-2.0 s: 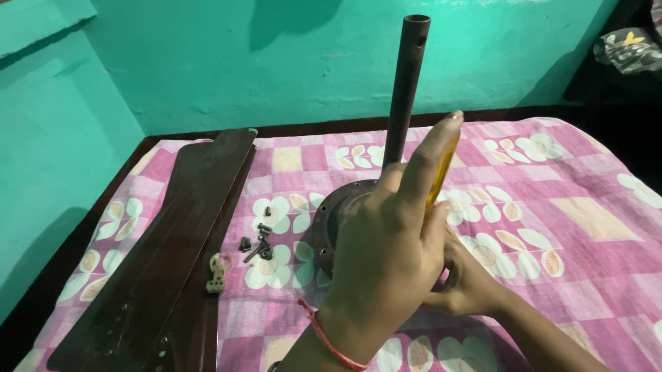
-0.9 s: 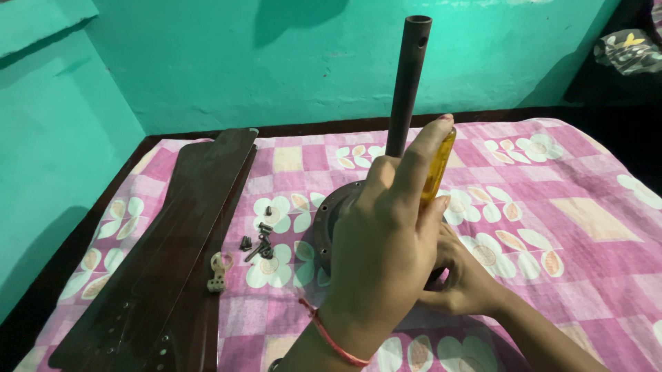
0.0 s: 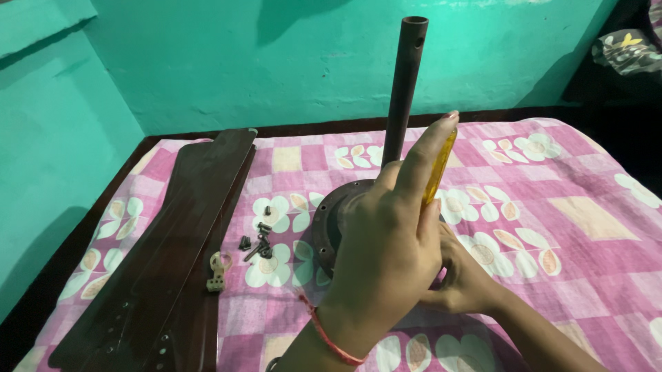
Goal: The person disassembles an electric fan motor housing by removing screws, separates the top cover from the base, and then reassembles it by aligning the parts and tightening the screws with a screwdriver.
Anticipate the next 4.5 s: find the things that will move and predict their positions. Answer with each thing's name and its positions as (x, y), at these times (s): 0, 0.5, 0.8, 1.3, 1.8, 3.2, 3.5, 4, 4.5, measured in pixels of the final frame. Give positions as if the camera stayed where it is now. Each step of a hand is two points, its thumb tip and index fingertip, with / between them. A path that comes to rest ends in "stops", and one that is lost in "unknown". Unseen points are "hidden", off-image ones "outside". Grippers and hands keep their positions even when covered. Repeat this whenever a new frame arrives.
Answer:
yellow-handled screwdriver: (433, 184) (422, 193) (416, 193) (418, 190) (423, 194) (438, 192) (445, 194) (425, 198) (430, 203)
dark round fan motor housing with rod: (354, 210) (345, 211) (343, 210) (342, 209) (343, 210) (351, 211) (375, 218) (395, 235) (389, 246)
left hand: (442, 195)/(450, 112) (437, 199)/(435, 120) (430, 195)/(423, 119) (431, 188)/(425, 108) (444, 199)/(433, 119) (452, 197)/(465, 114) (466, 193)/(467, 115) (447, 192)/(441, 123) (452, 195)/(453, 127)
right hand: (412, 297)/(400, 251) (411, 295)/(403, 277) (409, 295)/(399, 274) (410, 296)/(398, 266) (410, 295)/(398, 265) (398, 288)/(391, 263) (394, 289)/(395, 271) (400, 301)/(395, 279) (399, 290)/(409, 277)

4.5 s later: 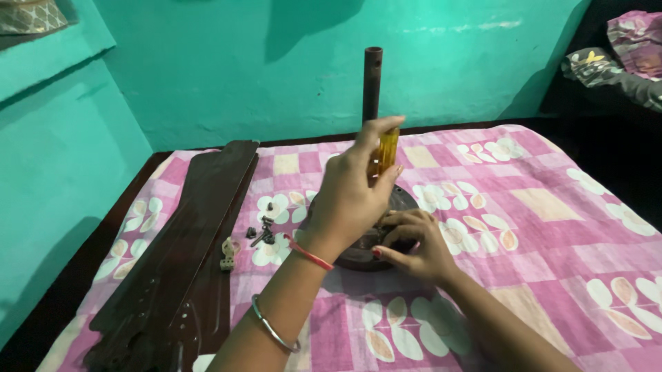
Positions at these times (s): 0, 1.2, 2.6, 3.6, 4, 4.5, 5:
dark round fan motor housing with rod: (367, 222) (365, 211) stops
left hand: (401, 165)/(395, 115) (393, 160)/(391, 101) (393, 173)/(380, 111) (392, 171)/(386, 111) (398, 166)/(393, 113) (396, 170)/(390, 118) (403, 169)/(398, 113)
right hand: (377, 257)/(385, 247) (373, 269)/(376, 237) (375, 273)/(377, 207) (373, 260)/(370, 252) stops

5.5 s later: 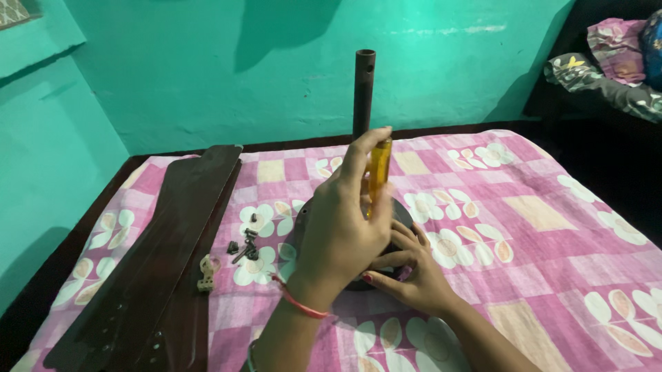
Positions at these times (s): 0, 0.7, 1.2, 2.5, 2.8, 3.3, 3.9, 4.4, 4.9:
yellow-handled screwdriver: (376, 192) (378, 143) (382, 190) (345, 338) stops
dark round fan motor housing with rod: (359, 225) (340, 216) (350, 214) (359, 221) (355, 223) stops
left hand: (401, 187)/(389, 123) (395, 191)/(402, 135) (401, 197)/(388, 137) (331, 299)/(336, 267) (310, 280)/(318, 265) (321, 288)/(329, 274) (328, 298)/(335, 278) (308, 281)/(314, 264) (341, 303)/(348, 285)
right hand: (370, 282)/(366, 270) (371, 284)/(367, 268) (373, 291)/(366, 273) (370, 295)/(359, 262) (378, 290)/(358, 268) (405, 280)/(391, 259) (391, 295)/(370, 273) (398, 281)/(389, 264) (411, 271)/(400, 254)

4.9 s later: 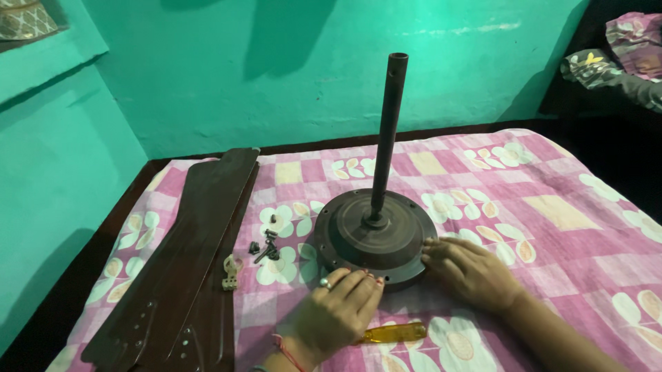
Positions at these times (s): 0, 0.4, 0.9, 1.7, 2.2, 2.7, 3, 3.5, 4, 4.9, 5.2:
left hand: (368, 299)/(374, 282) (339, 280)/(346, 263) (235, 239)/(234, 232) (239, 260)/(246, 258) (241, 259)/(246, 253) (253, 254)/(262, 252) (242, 250)/(248, 241) (232, 247)/(237, 242) (240, 256)/(245, 235) (264, 261)/(268, 254) (322, 265)/(318, 257)
right hand: (434, 269)/(423, 252) (423, 282)/(413, 258) (412, 287)/(406, 256) (269, 236)/(259, 243) (275, 235)/(266, 235) (337, 232)/(330, 225) (348, 242)/(340, 230) (280, 221)/(266, 221) (267, 227)/(260, 226) (379, 252)/(375, 243) (409, 274)/(403, 262)

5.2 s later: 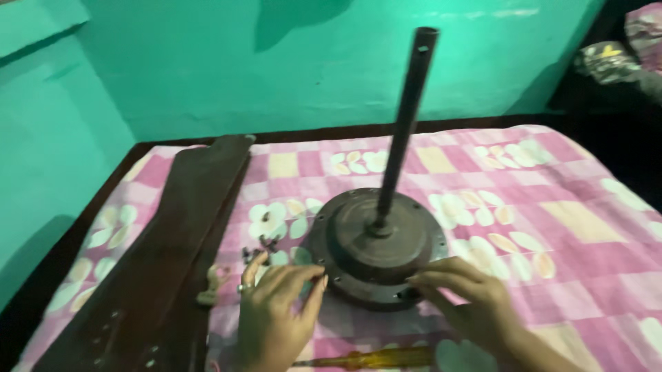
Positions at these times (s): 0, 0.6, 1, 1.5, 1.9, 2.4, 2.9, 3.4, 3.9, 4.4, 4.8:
yellow-handled screwdriver: (362, 360) (362, 360) (362, 360) (362, 360) (362, 360) (362, 360) (375, 343) (399, 195) (420, 198) (424, 206) (425, 206)
dark round fan motor housing with rod: (379, 230) (379, 230) (379, 230) (379, 230) (379, 230) (379, 230) (379, 230) (392, 241) (396, 231) (390, 233) (388, 234)
left hand: (322, 281)/(318, 271) (368, 300)/(365, 290) (401, 283)/(401, 270) (403, 287)/(403, 274) (404, 293)/(406, 279) (397, 290)/(392, 277) (385, 368)/(384, 342) (430, 205)/(418, 119) (464, 208)/(453, 127) (468, 207)/(454, 135) (468, 208)/(458, 136)
right hand: (421, 292)/(416, 279) (419, 315)/(407, 290) (417, 315)/(405, 284) (418, 310)/(414, 294) (419, 310)/(412, 290) (420, 306)/(415, 284) (426, 310)/(417, 273) (402, 310)/(405, 283) (408, 304)/(405, 287) (407, 304)/(409, 285) (407, 305)/(405, 281)

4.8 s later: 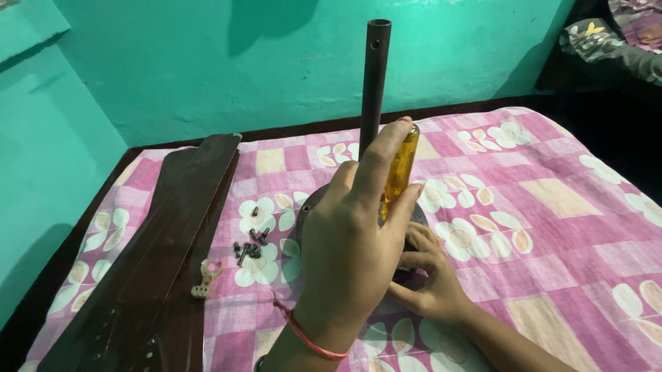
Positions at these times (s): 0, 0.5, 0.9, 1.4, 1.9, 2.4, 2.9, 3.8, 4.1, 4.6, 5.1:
yellow-handled screwdriver: (394, 191) (397, 191) (400, 193) (389, 193) (390, 191) (395, 186) (391, 187) (390, 188) (387, 194) (393, 227) (428, 226)
dark round fan motor housing with rod: (367, 221) (366, 221) (358, 219) (359, 218) (365, 221) (365, 219) (369, 217) (376, 229) (388, 232) (388, 229) (375, 246)
left hand: (420, 188)/(401, 119) (421, 192)/(401, 123) (415, 190)/(404, 124) (414, 188)/(398, 115) (412, 194)/(397, 125) (413, 185)/(405, 106) (414, 191)/(389, 114) (402, 194)/(387, 120) (400, 198)/(377, 124) (410, 230)/(383, 171) (431, 234)/(441, 163)
right hand: (385, 288)/(383, 265) (386, 287)/(383, 262) (387, 288)/(385, 258) (388, 287)/(384, 261) (385, 284)/(384, 264) (383, 282)/(382, 262) (381, 283)/(379, 263) (384, 283)/(384, 265) (393, 286)/(396, 272) (403, 285)/(391, 255) (398, 290)/(387, 268)

